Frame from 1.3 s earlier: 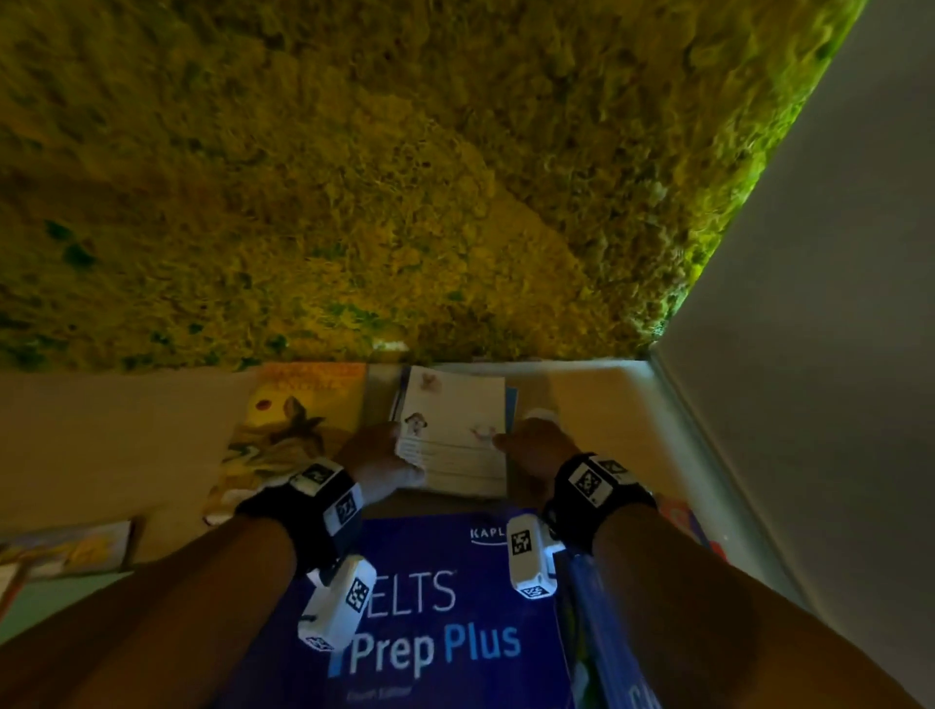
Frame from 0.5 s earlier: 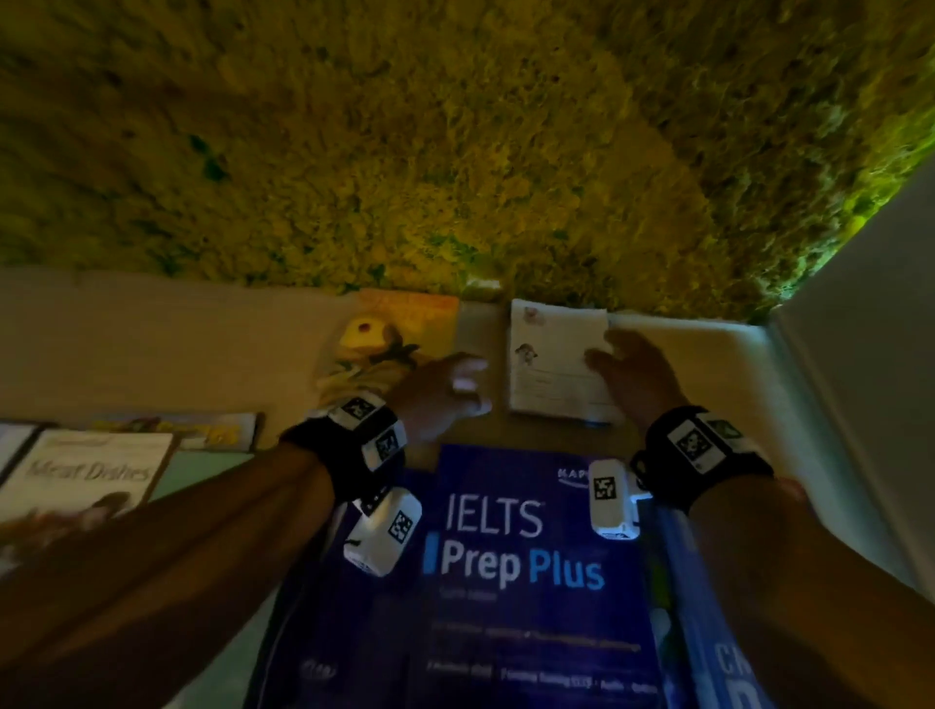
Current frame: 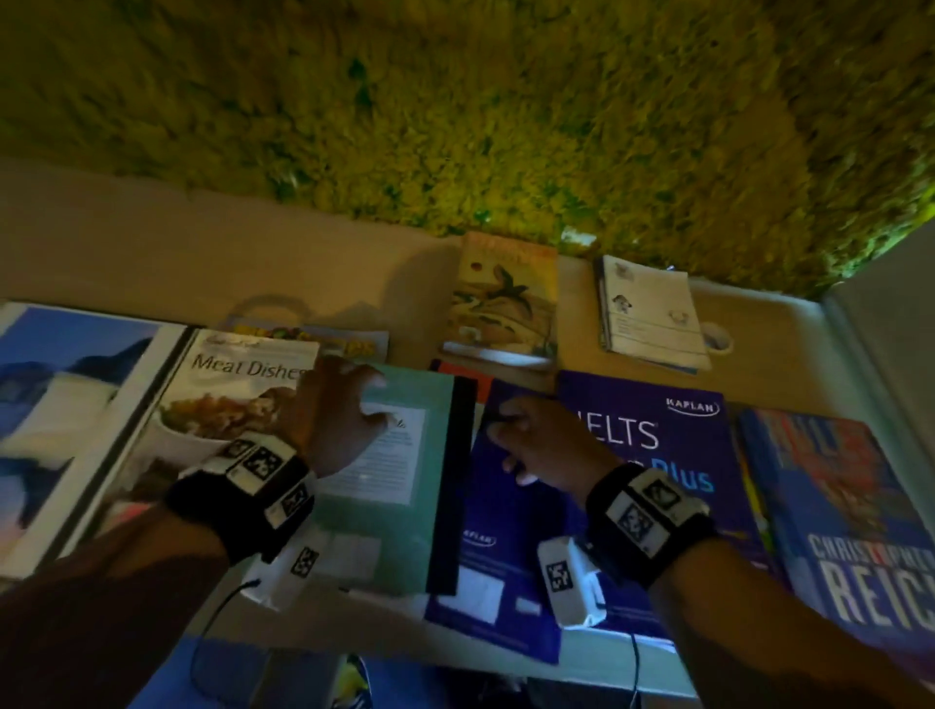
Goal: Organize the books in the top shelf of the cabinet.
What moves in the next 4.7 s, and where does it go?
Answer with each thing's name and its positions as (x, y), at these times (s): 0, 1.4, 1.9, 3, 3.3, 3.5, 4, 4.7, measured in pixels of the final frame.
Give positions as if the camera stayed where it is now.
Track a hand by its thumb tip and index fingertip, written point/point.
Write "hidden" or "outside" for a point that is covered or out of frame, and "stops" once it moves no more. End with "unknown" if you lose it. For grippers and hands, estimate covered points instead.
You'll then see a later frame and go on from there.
green Frida Kahlo book: (383, 475) (418, 473) (452, 433) (360, 448) (344, 478) (345, 473) (346, 397) (346, 397)
Meat Dishes cookbook: (212, 417) (212, 417) (212, 417) (212, 365) (274, 428) (275, 426) (255, 404) (255, 404)
red notebook: hidden hidden (352, 625) (352, 625) (352, 625) (352, 625) (452, 529) (510, 345)
left hand: (394, 417)/(381, 384) (363, 481)/(348, 406) (370, 478)/(373, 449) (162, 386)/(180, 366) (212, 461)/(211, 432) (213, 460)/(209, 427) (460, 486)/(434, 396) (454, 312)/(468, 297)
right hand: (488, 429)/(493, 410) (467, 423)/(473, 434) (486, 356)/(480, 333) (394, 386)/(390, 370) (362, 408)/(365, 405) (332, 432)/(337, 432) (493, 440)/(490, 424) (545, 410)/(539, 383)

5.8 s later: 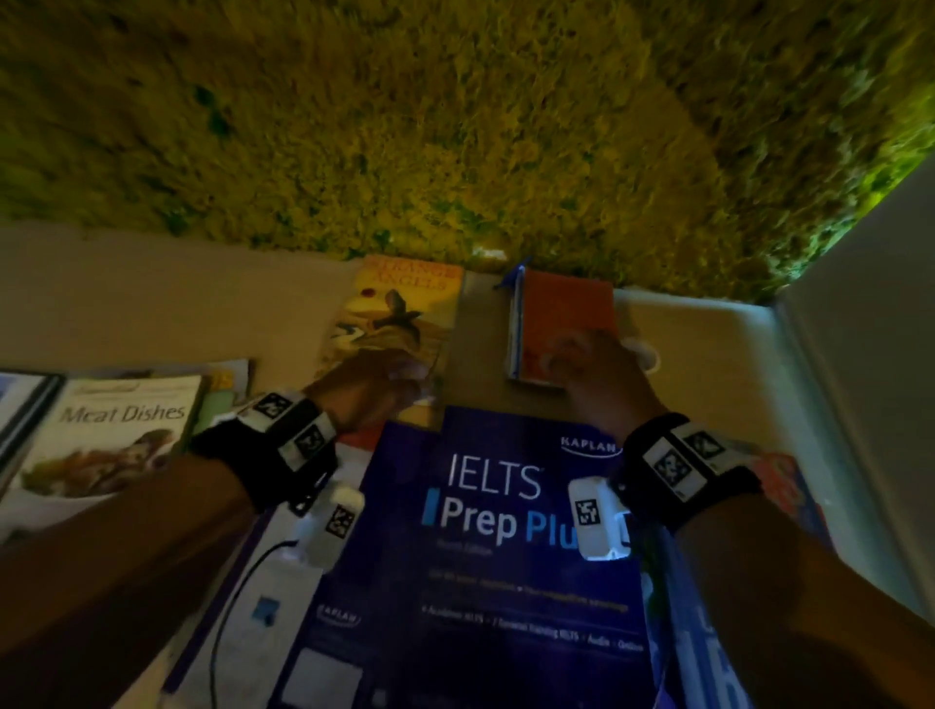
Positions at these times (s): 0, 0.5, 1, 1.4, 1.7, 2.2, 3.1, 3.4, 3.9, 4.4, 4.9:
6 Practice Tests for IELTS book: (314, 585) (314, 585) (320, 575) (298, 580) (169, 537) (302, 542) (249, 375) (379, 473) (507, 582) (383, 560) (310, 549)
IELTS Prep Plus book: (533, 556) (533, 556) (533, 556) (533, 556) (533, 556) (533, 556) (533, 556) (533, 556) (533, 556) (360, 705) (289, 691)
left hand: (437, 388)/(429, 386) (346, 551)/(361, 519) (303, 526)/(297, 488) (281, 530)/(284, 488) (158, 468)/(162, 434) (217, 526)/(240, 499) (358, 564)/(382, 563) (282, 479)/(329, 503) (440, 644)/(431, 567) (312, 592)/(314, 540) (264, 579)/(250, 466)
right hand: (544, 355)/(543, 350) (543, 493)/(578, 461) (356, 609)/(381, 535) (385, 610)/(403, 535) (281, 559)/(305, 512) (395, 497)/(391, 479) (542, 463)/(515, 388) (466, 526)/(473, 452) (568, 563)/(572, 534) (439, 583)/(445, 550) (368, 603)/(423, 538)

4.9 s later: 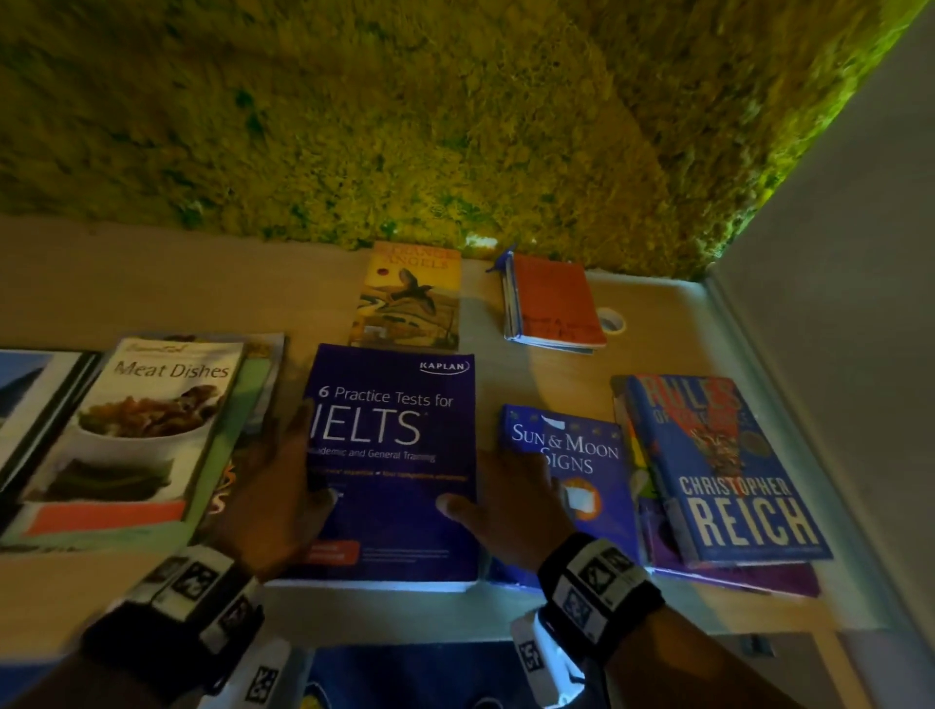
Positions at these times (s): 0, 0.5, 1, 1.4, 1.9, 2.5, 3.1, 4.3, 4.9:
Rules of Vengeance book by Christopher Reich: (723, 465) (706, 468) (716, 475) (728, 484) (744, 498) (698, 481) (696, 481) (648, 569) (604, 545)
thin purple and colorful books: (730, 577) (730, 577) (730, 577) (730, 577) (730, 577) (730, 577) (801, 599) (738, 598) (641, 579)
Sun & Moon Signs book: (570, 490) (570, 490) (570, 490) (570, 490) (570, 490) (602, 507) (638, 418) (696, 475) (628, 450)
left hand: (348, 490)/(332, 396) (634, 486)/(625, 438) (702, 459)/(694, 442) (746, 495)/(704, 440) (727, 476)/(712, 453) (567, 449)/(532, 431) (568, 364)/(579, 347) (638, 432)/(602, 434) (595, 440)/(577, 408)
right hand: (438, 499)/(466, 459) (710, 446)/(702, 437) (742, 480)/(748, 484) (748, 464)/(758, 474) (785, 502)/(771, 513) (747, 454)/(730, 457) (752, 468)/(744, 475) (715, 491)/(704, 457) (655, 448)/(631, 435)

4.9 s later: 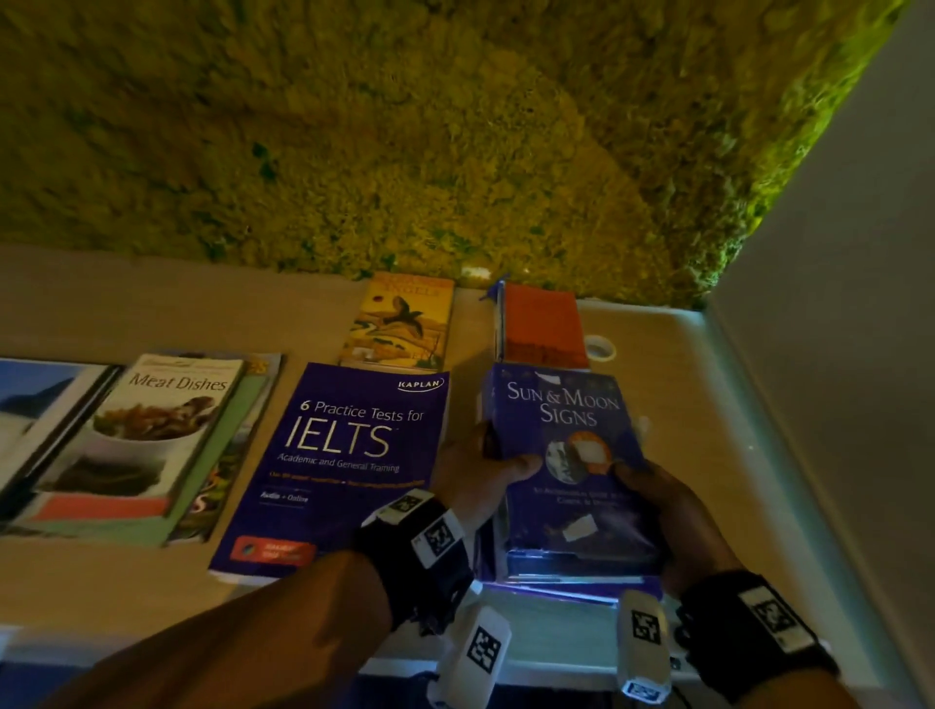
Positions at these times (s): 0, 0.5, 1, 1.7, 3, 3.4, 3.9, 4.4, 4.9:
Rules of Vengeance book by Christopher Reich: (570, 570) (530, 491) (354, 546) (360, 524) stops
thin purple and colorful books: (562, 591) (442, 500) (287, 556) (310, 552) (310, 552) (310, 552) (310, 552) hidden hidden
Sun & Moon Signs book: (570, 465) (483, 355) (317, 427) (345, 395) stops
yellow Strange Angels book: (400, 320) (400, 320) (400, 320) (400, 320) (406, 257) (385, 357) (375, 396) (358, 423) (370, 418)
left hand: (544, 455)/(531, 425) (444, 375)/(447, 325) (311, 392)/(308, 376) (331, 331)/(311, 352) (342, 246)/(353, 242) (298, 351)/(310, 336) (279, 442)/(289, 381) (285, 449)/(278, 407) (248, 421)/(273, 410)
right hand: (612, 468)/(597, 457) (565, 366)/(546, 344) (380, 438)/(385, 423) (423, 341)/(448, 374) (445, 204)/(433, 228) (407, 345)/(422, 355) (383, 428)/(420, 370) (382, 466)/(397, 433) (394, 426)/(378, 418)

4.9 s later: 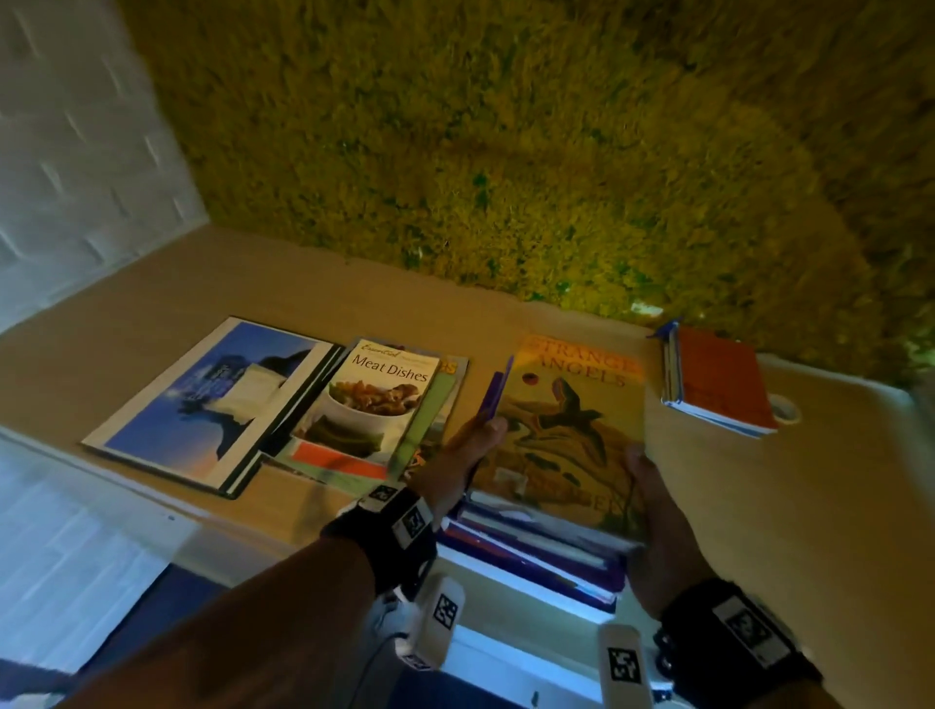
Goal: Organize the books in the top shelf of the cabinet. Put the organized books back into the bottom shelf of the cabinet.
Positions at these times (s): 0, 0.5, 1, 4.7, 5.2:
Rules of Vengeance book by Christopher Reich: (533, 538) (550, 559) (560, 562) hidden hidden
Sun & Moon Signs book: (489, 402) (491, 429) (489, 433) hidden hidden
left hand: (501, 417)/(496, 410) (494, 440)/(508, 435) (498, 416)/(501, 406) unknown
right hand: (626, 449)/(593, 437) (646, 482)/(601, 484) (638, 490)/(609, 512) unknown

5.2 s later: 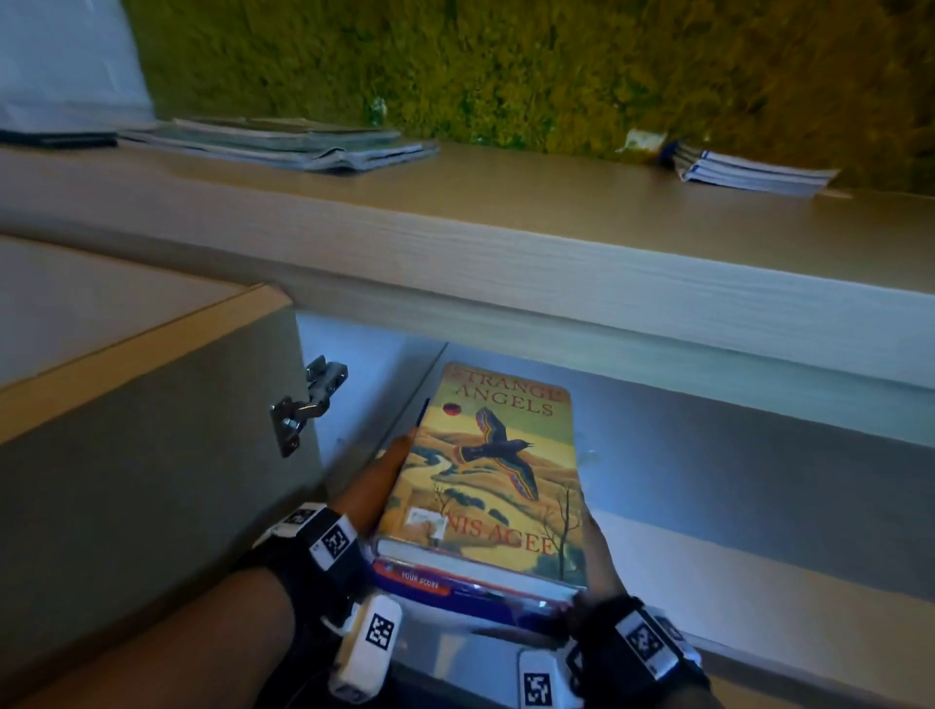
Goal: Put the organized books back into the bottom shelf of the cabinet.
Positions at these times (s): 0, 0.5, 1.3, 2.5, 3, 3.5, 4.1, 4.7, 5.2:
6 Practice Tests for IELTS book: hidden (462, 564) (432, 517) (437, 515) (435, 517) (432, 521) (423, 519) (427, 520) (430, 526)
IELTS Prep Plus book: hidden (461, 587) (430, 536) (435, 537) (433, 541) (429, 542) (421, 546) (426, 545) (429, 550)
yellow Strange Angels book: hidden (487, 451) (455, 408) (464, 399) (456, 399) stops

